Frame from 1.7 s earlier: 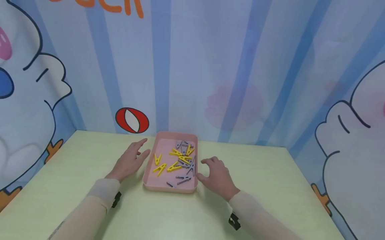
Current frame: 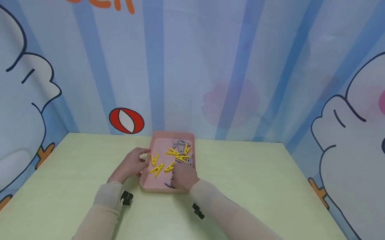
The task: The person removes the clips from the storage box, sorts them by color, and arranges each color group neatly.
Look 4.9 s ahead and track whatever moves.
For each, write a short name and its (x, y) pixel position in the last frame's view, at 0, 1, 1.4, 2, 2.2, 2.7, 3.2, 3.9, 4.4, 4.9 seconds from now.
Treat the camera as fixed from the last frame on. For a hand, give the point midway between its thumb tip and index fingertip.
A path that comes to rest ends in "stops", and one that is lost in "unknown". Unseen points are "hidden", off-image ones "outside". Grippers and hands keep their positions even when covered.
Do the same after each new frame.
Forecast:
gray clothes clip: hidden hidden hidden (203, 156) (208, 157) (214, 153) stops
right hand: (175, 177) (176, 170) (177, 169) (200, 153) (206, 153) (211, 150) (212, 148) (210, 148) (198, 147) (179, 155)

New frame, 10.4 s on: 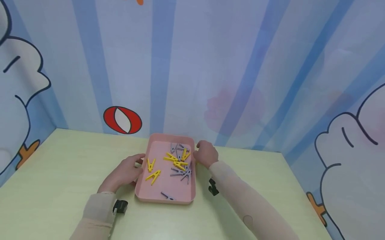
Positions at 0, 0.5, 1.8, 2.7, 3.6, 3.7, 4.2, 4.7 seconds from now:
yellow clothes clip: (154, 176) (154, 176) (154, 176) (152, 179) (164, 169) (166, 166) (178, 161) (195, 149)
right hand: (195, 147) (184, 150) (152, 176) (153, 178) (163, 167) (165, 166) (177, 161) (191, 149)

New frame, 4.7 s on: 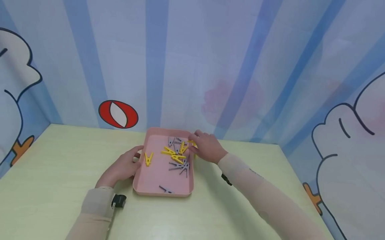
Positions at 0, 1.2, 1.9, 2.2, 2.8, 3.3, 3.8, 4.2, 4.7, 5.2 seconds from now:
yellow clothes clip: (192, 143) (219, 142) (223, 155) stops
right hand: (189, 143) (215, 144) (220, 148) (219, 149) (218, 150) (218, 147) (207, 139) (189, 144) (179, 156) (176, 162)

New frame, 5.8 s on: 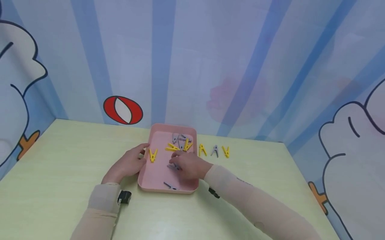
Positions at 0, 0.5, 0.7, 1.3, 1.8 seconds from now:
gray clothes clip: (174, 167) (173, 170) (174, 170) (176, 166) (181, 162)

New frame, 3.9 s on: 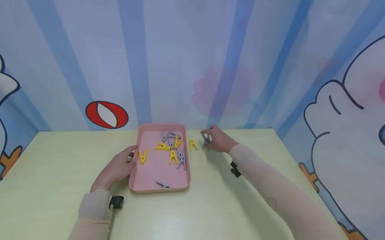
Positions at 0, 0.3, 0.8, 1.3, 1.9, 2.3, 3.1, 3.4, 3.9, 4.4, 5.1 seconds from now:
gray clothes clip: (206, 139) (217, 136) (225, 139) (226, 143) stops
right hand: (203, 137) (212, 136) (221, 138) (222, 140) (222, 141) (222, 141) (222, 139) (218, 136) (209, 134) (195, 139) (174, 161)

